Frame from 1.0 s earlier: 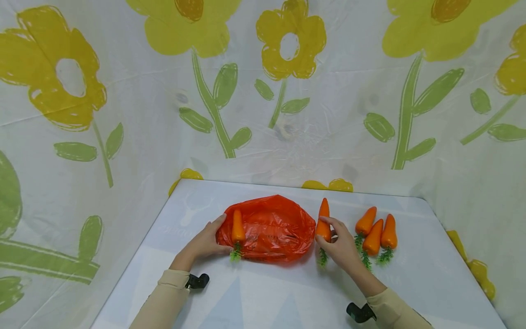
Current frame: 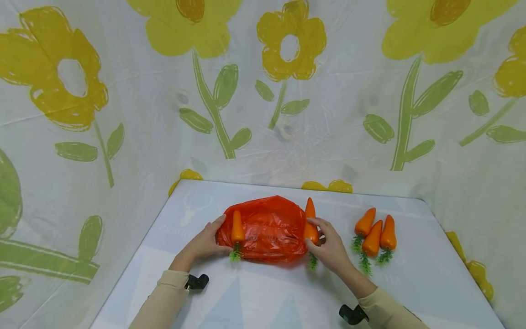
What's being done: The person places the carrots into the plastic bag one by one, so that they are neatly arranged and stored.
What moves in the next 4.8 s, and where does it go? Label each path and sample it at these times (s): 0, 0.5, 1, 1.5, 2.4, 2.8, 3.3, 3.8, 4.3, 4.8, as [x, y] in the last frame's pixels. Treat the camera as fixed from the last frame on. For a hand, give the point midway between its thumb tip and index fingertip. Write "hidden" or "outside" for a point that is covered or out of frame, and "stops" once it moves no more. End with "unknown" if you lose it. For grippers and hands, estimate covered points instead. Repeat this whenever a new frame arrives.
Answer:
orange toy carrot: [311, 225] [305, 226] [298, 227] [291, 229] [280, 229] [276, 230] [270, 230] [266, 230] [260, 229] [256, 229]
right hand: [304, 231] [299, 232] [291, 235] [285, 235] [273, 236] [269, 236] [264, 236] [259, 234] [253, 234] [248, 232]

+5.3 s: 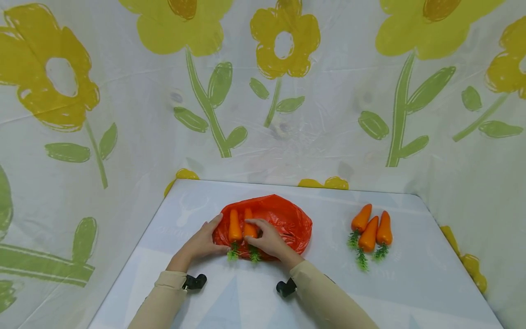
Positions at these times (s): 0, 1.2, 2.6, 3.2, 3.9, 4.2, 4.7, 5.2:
right hand: [242, 230] [241, 230] [248, 232] [256, 231] [265, 231] [269, 230] [275, 232] [285, 231]

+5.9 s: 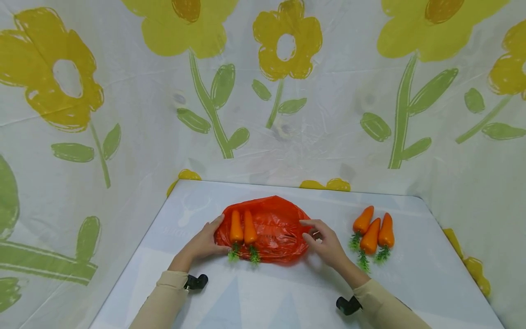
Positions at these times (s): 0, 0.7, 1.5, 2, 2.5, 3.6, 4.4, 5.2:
right hand: [300, 230] [313, 229] [329, 230] [337, 230] [346, 229] [365, 230] [381, 231] [384, 231]

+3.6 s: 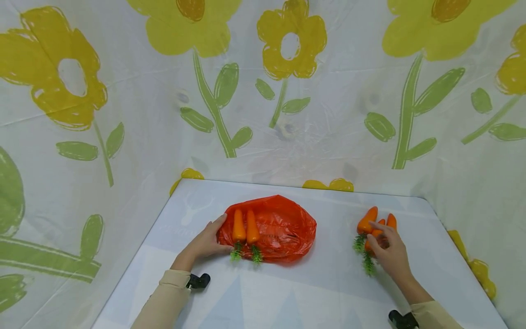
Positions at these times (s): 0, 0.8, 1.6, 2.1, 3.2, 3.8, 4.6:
right hand: [369, 230] [384, 232] [387, 232] [387, 234] [387, 235] [386, 231] [381, 229]

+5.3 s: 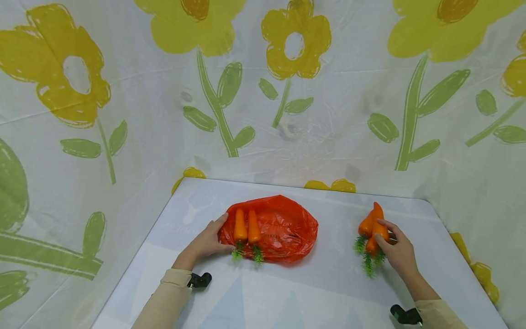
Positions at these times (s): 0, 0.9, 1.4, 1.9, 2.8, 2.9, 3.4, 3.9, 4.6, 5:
orange toy carrot: [380, 226] [370, 226] [365, 224] [362, 223] [352, 224] [350, 224] [343, 224] [337, 224] [328, 227] [322, 226]
right hand: [377, 228] [368, 229] [363, 228] [360, 227] [349, 228] [348, 228] [340, 228] [334, 229] [325, 232] [318, 231]

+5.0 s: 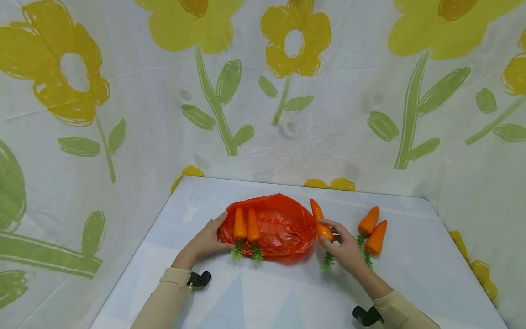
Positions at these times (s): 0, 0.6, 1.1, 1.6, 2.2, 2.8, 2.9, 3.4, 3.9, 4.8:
orange toy carrot: [321, 225] [315, 224] [309, 224] [301, 226] [292, 226] [284, 227] [283, 227] [278, 225] [275, 223] [268, 225]
right hand: [318, 230] [311, 230] [306, 231] [297, 232] [288, 232] [279, 233] [278, 233] [272, 230] [269, 226] [261, 228]

